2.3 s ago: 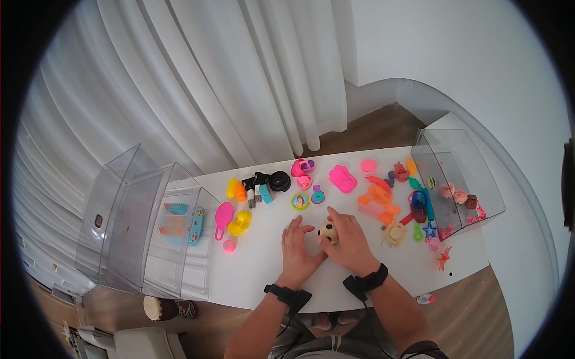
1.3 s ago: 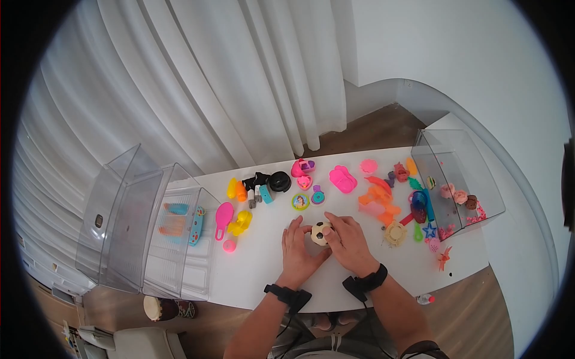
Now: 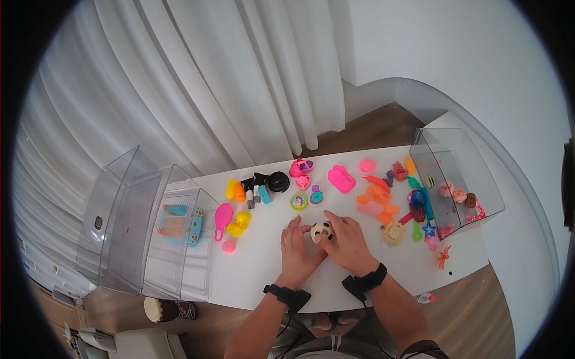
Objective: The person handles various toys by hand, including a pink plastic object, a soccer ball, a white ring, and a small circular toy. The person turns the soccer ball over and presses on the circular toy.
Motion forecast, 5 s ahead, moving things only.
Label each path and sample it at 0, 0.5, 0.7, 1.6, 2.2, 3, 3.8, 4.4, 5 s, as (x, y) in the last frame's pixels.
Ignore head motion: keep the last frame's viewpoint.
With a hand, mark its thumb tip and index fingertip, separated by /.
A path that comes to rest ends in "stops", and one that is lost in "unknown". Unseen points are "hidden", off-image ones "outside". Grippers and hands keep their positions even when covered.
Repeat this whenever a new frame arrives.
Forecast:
right hand: (320, 237)/(328, 212) (323, 237)/(330, 210) (325, 233)/(333, 209) (328, 230)/(329, 218) (316, 242)/(322, 221) (320, 240)/(319, 221) (325, 237)/(320, 229) (318, 246)/(321, 220) (319, 243)/(322, 215)

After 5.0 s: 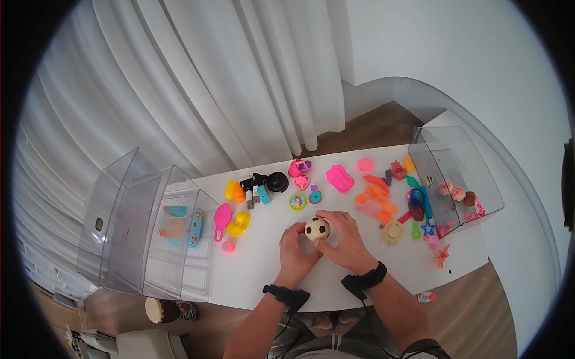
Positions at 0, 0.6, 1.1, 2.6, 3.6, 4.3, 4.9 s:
right hand: (318, 242)/(321, 215) (316, 238)/(319, 225) (316, 242)/(320, 218) (315, 242)/(322, 217) (318, 240)/(322, 217) (318, 237)/(322, 215) (319, 231)/(324, 215)

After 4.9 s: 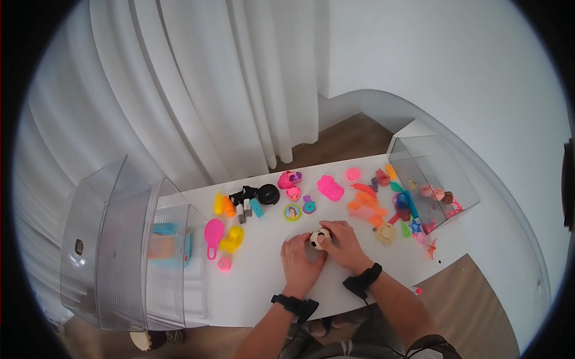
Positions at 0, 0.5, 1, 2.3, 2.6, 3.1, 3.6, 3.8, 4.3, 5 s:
small black and white soccer ball: (321, 239) (322, 238) (328, 237) (319, 237) (312, 229) (319, 227) (319, 229) (317, 232) (313, 250) (313, 250)
left hand: (323, 253)/(310, 235) (323, 254)/(309, 238) (327, 251)/(312, 238) (328, 250)/(312, 229) (318, 224)/(310, 216) (303, 224)/(301, 216) (290, 222)/(300, 217) (286, 218)/(297, 218) (282, 208)/(293, 215) (276, 209)/(286, 212)
right hand: (322, 238)/(324, 223) (325, 233)/(323, 225) (326, 239)/(330, 226) (332, 229)/(326, 230) (328, 225)/(327, 236) (318, 242)/(317, 216) (316, 241)/(320, 217) (315, 246)/(318, 220) (300, 269)/(306, 218) (299, 267)/(304, 220)

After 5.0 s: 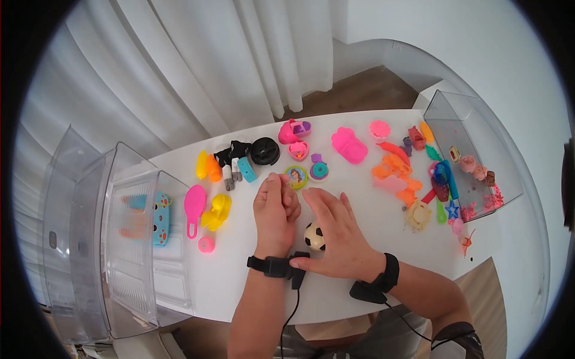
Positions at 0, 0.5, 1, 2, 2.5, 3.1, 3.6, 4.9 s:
small black and white soccer ball: (319, 236) (326, 226) (337, 210) (327, 205) (317, 214) (312, 206) (326, 208) (330, 207)
left hand: (269, 174)/(283, 180) (294, 184)/(297, 187) (343, 229)/(335, 193) (331, 231)/(321, 183) (326, 231)/(320, 182) (297, 186)/(319, 193) (311, 196)/(323, 186) (306, 195)/(323, 185)
right hand: (298, 260)/(308, 194) (320, 236)/(324, 208) (343, 205)/(338, 196) (331, 221)/(337, 188) (336, 218)/(333, 192) (321, 233)/(320, 191) (325, 230)/(328, 189) (326, 228)/(329, 185)

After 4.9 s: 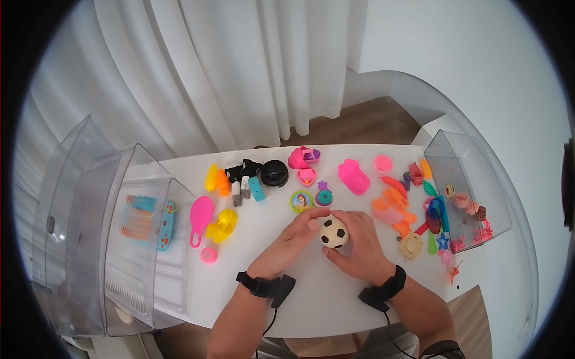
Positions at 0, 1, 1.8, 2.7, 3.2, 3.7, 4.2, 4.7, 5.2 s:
left hand: (316, 221)/(328, 212) (318, 222)/(330, 215) (320, 225)/(328, 215) (319, 222)/(330, 215) (323, 226)/(331, 215) (331, 252)/(333, 219) (330, 245)/(326, 221) (312, 223)/(324, 217) (326, 235)/(331, 219)
right hand: (327, 251)/(335, 213) (330, 250)/(342, 218) (325, 256)/(329, 220) (327, 255)/(332, 220) (328, 250)/(340, 216) (326, 255)/(337, 215) (324, 257)/(336, 216) (327, 258)/(336, 224) (327, 256)/(336, 221)

